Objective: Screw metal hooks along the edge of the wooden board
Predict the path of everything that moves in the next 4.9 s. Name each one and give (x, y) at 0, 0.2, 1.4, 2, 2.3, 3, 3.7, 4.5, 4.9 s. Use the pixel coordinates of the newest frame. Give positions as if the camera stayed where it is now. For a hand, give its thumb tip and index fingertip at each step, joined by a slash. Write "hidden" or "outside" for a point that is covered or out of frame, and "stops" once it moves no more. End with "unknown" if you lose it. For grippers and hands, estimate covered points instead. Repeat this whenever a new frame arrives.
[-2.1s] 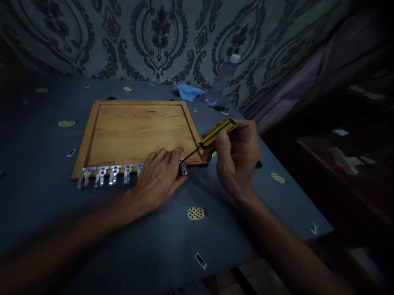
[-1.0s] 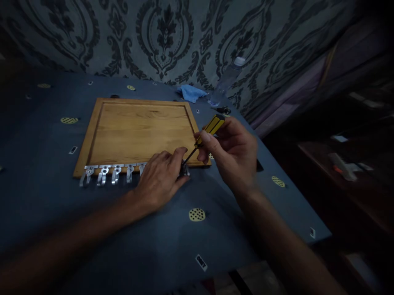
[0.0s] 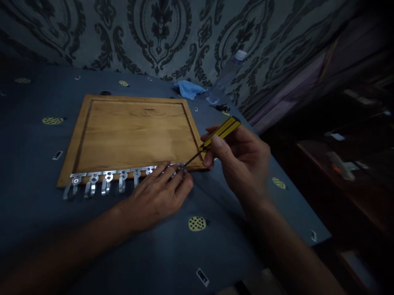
yellow and black screwdriver: (214, 139) (213, 140) (207, 143) (215, 143) (213, 143) (209, 144) (210, 149) (219, 145) (211, 147)
right hand: (208, 135)/(207, 131) (207, 137)/(207, 131) (195, 149)/(197, 140) (200, 144)/(212, 147) (198, 145)/(208, 147) (197, 151)/(196, 138) (190, 154)/(201, 151) (203, 144)/(209, 142) (190, 154)/(200, 146)

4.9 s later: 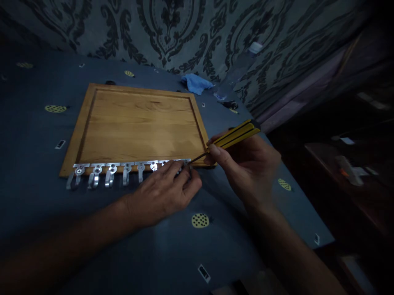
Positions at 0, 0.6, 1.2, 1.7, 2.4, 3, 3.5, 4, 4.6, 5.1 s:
yellow and black screwdriver: (224, 143) (226, 146) (229, 141) (219, 143) (232, 139) (227, 143) (225, 141) (225, 143) (222, 141) (231, 140)
right hand: (201, 148)/(211, 141) (210, 146)/(215, 142) (215, 139)/(222, 142) (206, 146)/(205, 137) (217, 139)/(220, 137) (209, 145)/(215, 142) (199, 150)/(212, 140) (197, 149)/(213, 144) (204, 143)/(204, 137) (219, 136)/(215, 141)

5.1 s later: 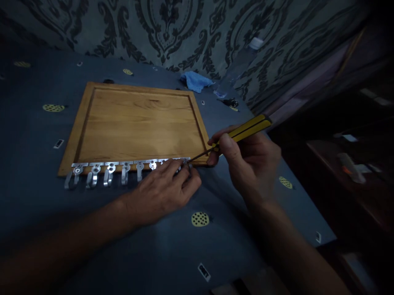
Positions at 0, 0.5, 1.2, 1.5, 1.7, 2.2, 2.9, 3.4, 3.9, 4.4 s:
yellow and black screwdriver: (230, 138) (227, 140) (223, 140) (243, 137) (235, 139) (224, 140) (230, 139) (220, 141) (225, 138) (223, 143)
right hand: (219, 133)/(215, 139) (212, 142)/(210, 143) (211, 145)/(212, 136) (225, 133)/(234, 138) (219, 135)/(230, 141) (208, 145)/(214, 132) (214, 136)/(230, 141) (206, 144)/(206, 135) (211, 139)/(217, 136) (212, 146)/(215, 134)

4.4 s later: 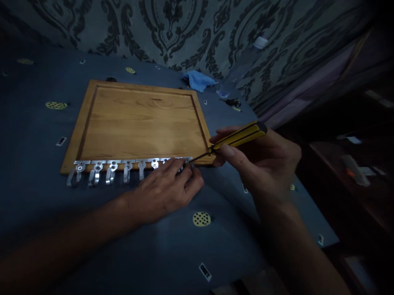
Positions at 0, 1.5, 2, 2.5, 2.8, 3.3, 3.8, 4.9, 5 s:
yellow and black screwdriver: (228, 143) (237, 140) (232, 144) (230, 145) (233, 145) (228, 158) (231, 143) (225, 142) (226, 139)
right hand: (216, 145)/(219, 134) (226, 137)/(230, 132) (213, 144)/(225, 145) (212, 144)/(225, 146) (217, 142)/(228, 146) (208, 162)/(216, 152) (213, 142)/(217, 138) (205, 144)/(218, 145) (204, 145)/(215, 138)

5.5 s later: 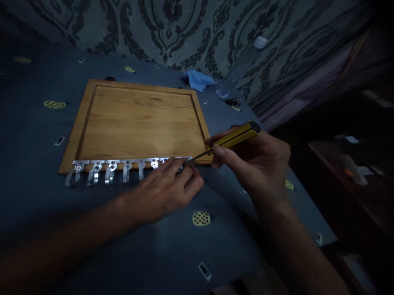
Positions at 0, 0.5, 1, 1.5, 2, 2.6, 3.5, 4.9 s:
yellow and black screwdriver: (225, 142) (231, 140) (226, 140) (229, 144) (232, 141) (230, 139) (241, 141) (223, 145)
right hand: (206, 146)/(212, 142) (214, 139)/(220, 141) (219, 140)/(217, 124) (208, 145)/(222, 147) (217, 138)/(228, 142) (210, 144)/(219, 130) (220, 138)/(231, 140) (204, 153)/(208, 139)

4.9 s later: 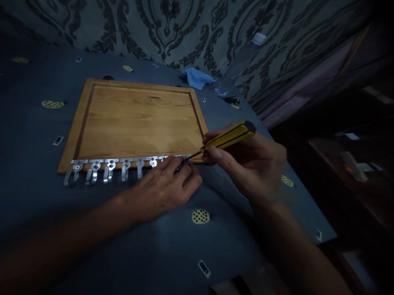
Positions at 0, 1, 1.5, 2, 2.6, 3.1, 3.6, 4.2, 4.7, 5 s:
yellow and black screwdriver: (221, 142) (226, 139) (226, 141) (227, 145) (224, 143) (222, 140) (229, 137) (230, 144) (225, 141) (226, 142)
right hand: (201, 150)/(206, 137) (202, 149)/(212, 133) (204, 144)/(212, 138) (205, 144)/(215, 144) (200, 145)/(216, 146) (210, 140)/(209, 130) (222, 131)/(222, 133) (204, 144)/(216, 147) (207, 145)/(209, 142) (202, 146)/(210, 147)

